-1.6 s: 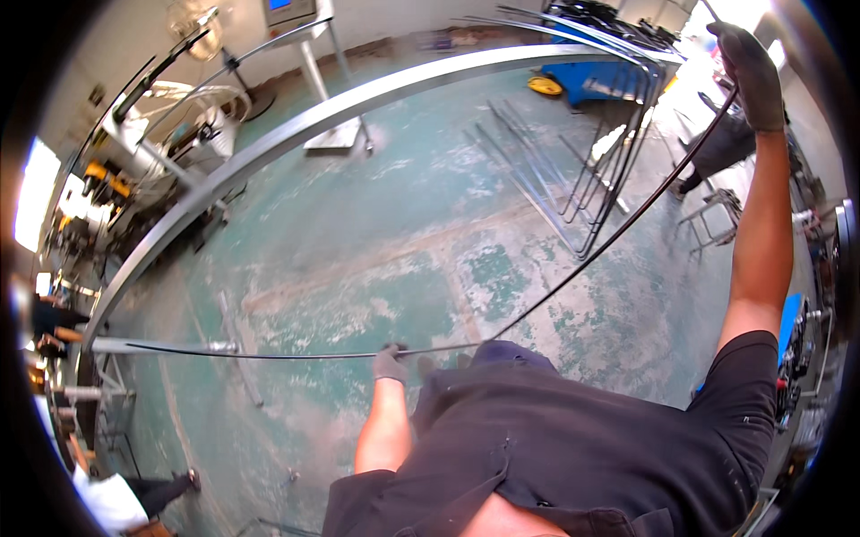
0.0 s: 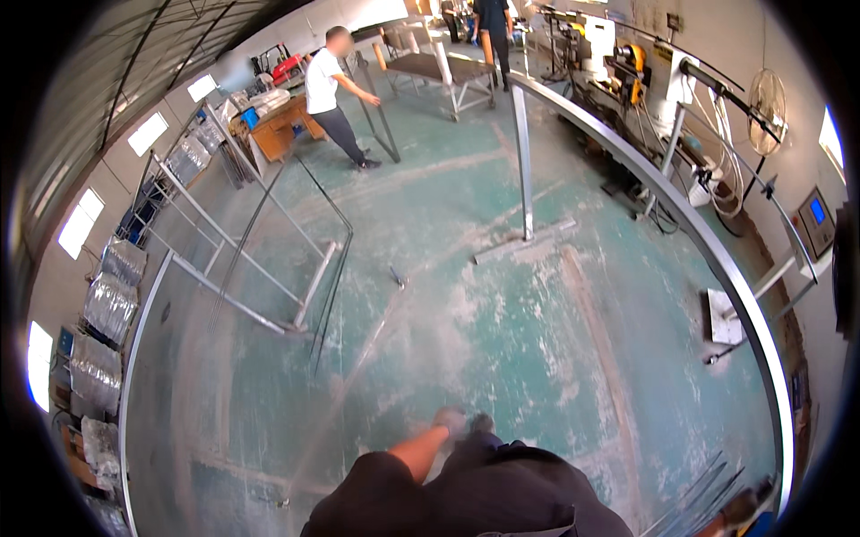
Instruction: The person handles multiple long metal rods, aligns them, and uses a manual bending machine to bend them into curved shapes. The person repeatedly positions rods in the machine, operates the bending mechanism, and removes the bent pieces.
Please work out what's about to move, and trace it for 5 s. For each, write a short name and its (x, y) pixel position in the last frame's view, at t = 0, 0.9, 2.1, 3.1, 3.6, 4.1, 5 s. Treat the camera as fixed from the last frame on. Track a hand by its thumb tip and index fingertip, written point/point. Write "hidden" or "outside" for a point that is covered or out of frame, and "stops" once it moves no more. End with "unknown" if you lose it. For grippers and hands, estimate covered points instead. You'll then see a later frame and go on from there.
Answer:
left hand: (462, 415)/(463, 411) (392, 276)/(389, 280) (363, 196)/(364, 201) (367, 117)/(366, 121) (392, 131)/(391, 137) (377, 113)/(376, 116) (394, 88)/(393, 90)
right hand: (752, 469)/(761, 465) (565, 87)/(574, 66) (459, 141)/(465, 143) (402, 83)/(403, 84) (392, 78)/(392, 80) (367, 63)/(366, 63) (395, 47)/(394, 45)

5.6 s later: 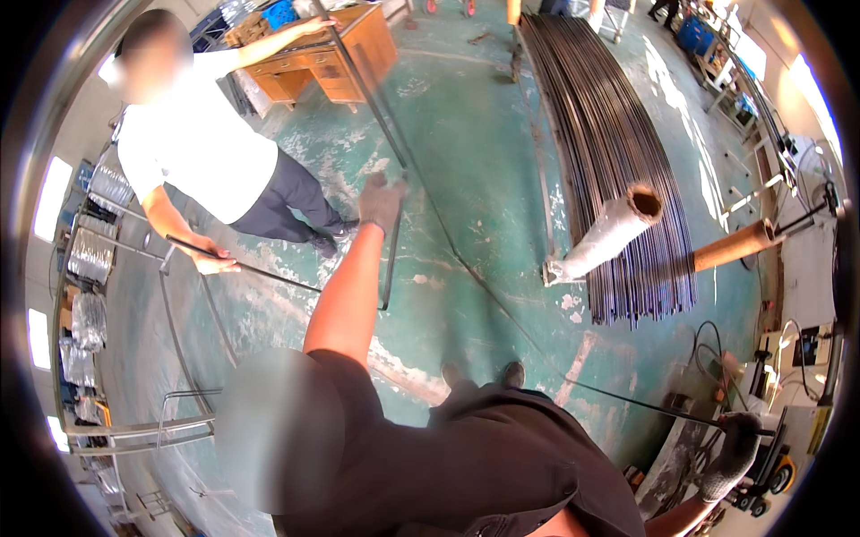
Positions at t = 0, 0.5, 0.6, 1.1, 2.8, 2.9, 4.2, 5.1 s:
bent metal rod: (508, 311) (538, 326) (536, 329) (558, 338) (366, 157) (366, 143) (354, 122) hidden
left hand: (397, 183)/(381, 177) (450, 149)/(445, 145) (456, 149)/(447, 144) (496, 139)/(491, 136) (251, 337)/(248, 337) (260, 313)/(256, 312) (253, 301)/(251, 307) (338, 317)/(325, 324)
right hand: (736, 424)/(735, 419) (750, 441)/(751, 437) (751, 443)/(752, 438) (737, 462)/(739, 455) (383, 15)/(387, 16) (374, 14)/(378, 13) (340, 18)/(345, 14) (397, 105)/(400, 99)

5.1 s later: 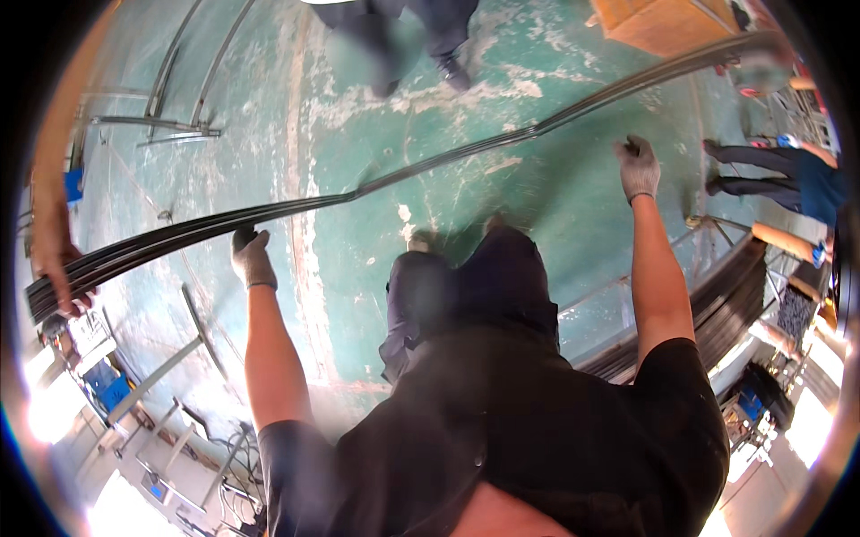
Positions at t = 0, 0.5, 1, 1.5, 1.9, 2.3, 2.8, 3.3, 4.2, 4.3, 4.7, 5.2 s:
bundle of bent metal rods: (443, 158) (449, 155) (454, 152) (446, 154) (442, 156) (441, 155) (433, 163) (433, 163) (463, 170) (464, 169) (459, 166) (435, 171)
left hand: (264, 233)/(250, 220) (318, 203)/(304, 198) (325, 199)/(311, 192) (326, 201)/(309, 189) (331, 200)/(316, 188) (333, 206)/(321, 195) (391, 264)/(389, 256) (374, 315)/(372, 301) (98, 231)/(96, 216) (100, 236)/(100, 222) (113, 260)/(112, 250) (184, 259)/(184, 257)
right hand: (619, 142)/(631, 138) (542, 138)/(562, 127) (541, 122)/(548, 117) (544, 128)/(548, 122) (545, 126)/(551, 119) (548, 128)/(556, 122) (544, 180)/(548, 177) (554, 223)/(558, 214) unknown

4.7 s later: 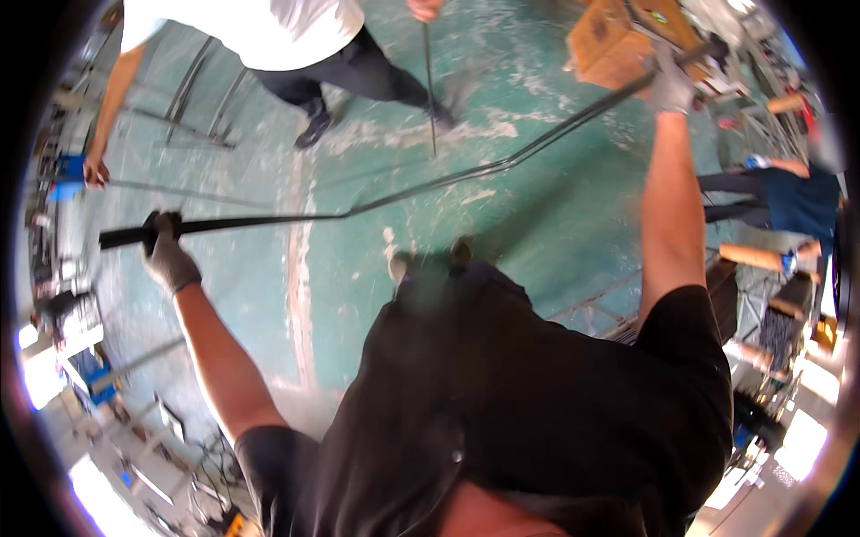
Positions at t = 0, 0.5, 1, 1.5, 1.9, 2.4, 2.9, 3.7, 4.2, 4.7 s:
bundle of bent metal rods: (427, 187) (411, 192) (349, 214) (311, 209) (256, 204) (160, 220) (112, 251) (104, 269) (120, 264) (117, 262)
left hand: (162, 214)/(161, 207) (213, 230)/(212, 229) (206, 300)/(206, 298) (174, 346)/(175, 344) (155, 360)/(155, 359) (130, 397)/(129, 397) (122, 415)/(120, 415) (121, 399)/(120, 399) (126, 363)/(125, 364) (120, 357)/(118, 358)
right hand: (661, 48)/(653, 47) (635, 87)/(632, 100) (562, 21)/(567, 49) outside outside/(167, 1) (71, 102)/(81, 102) (47, 174)/(53, 174) (52, 235)/(56, 234) (72, 228)/(75, 227) (71, 225)/(74, 224)

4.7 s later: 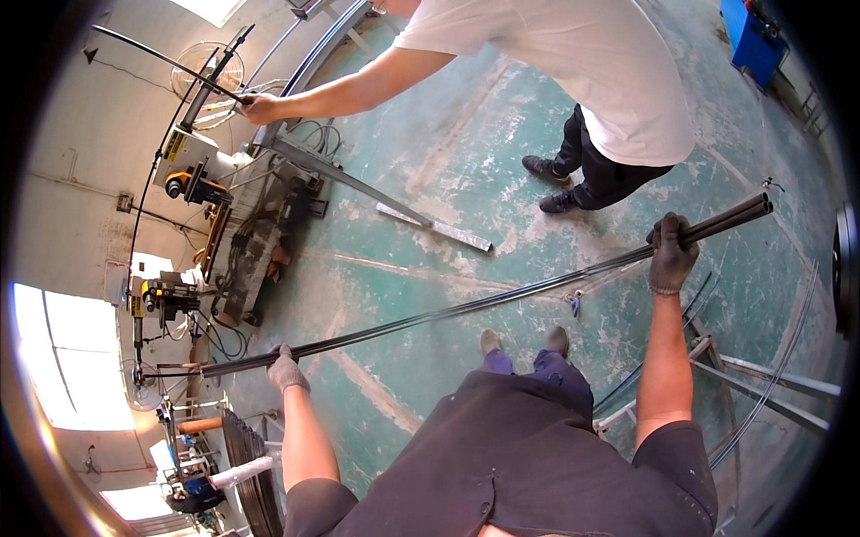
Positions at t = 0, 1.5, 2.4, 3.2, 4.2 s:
bundle of bent metal rods: (494, 299) (492, 296) (491, 300) (477, 311) (464, 317)

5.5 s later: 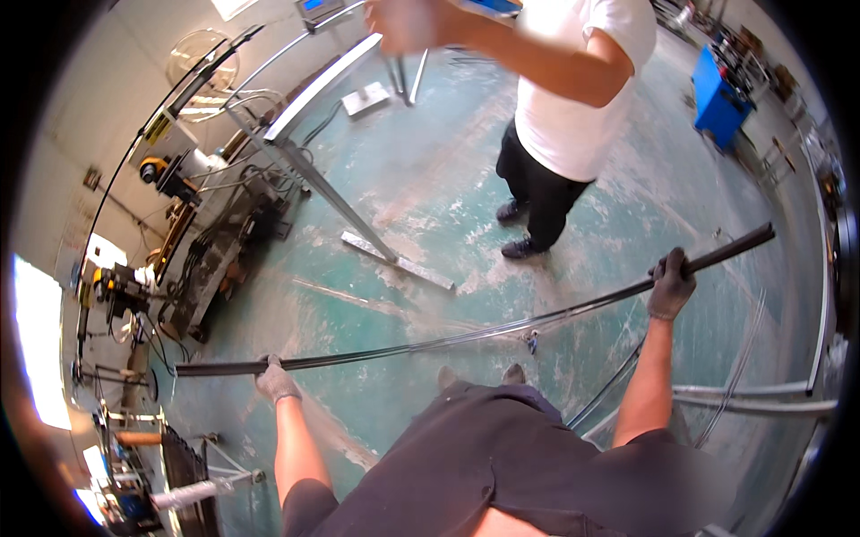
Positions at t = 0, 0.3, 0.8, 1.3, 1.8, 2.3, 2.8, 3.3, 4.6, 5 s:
bundle of bent metal rods: (484, 333) (541, 333) (555, 335) (591, 317) (620, 306) (592, 281) (569, 264) (594, 182) (540, 41) (549, 13)
left hand: (273, 355)/(271, 356) (292, 323)/(295, 323) (314, 229)/(314, 228) (355, 171)/(354, 168) (409, 178)/(407, 166) (374, 193)/(369, 193) (368, 150)/(367, 154) (418, 77)/(417, 84) (594, 50)/(605, 57) (605, 19)/(604, 25)
right hand: (678, 247)/(666, 267) (719, 230)/(705, 241) (738, 229)/(728, 230) (742, 236)/(742, 239) (741, 237)/(753, 230) (750, 247)/(741, 244) (753, 242)/(746, 262) (801, 211)/(793, 232) outside outside

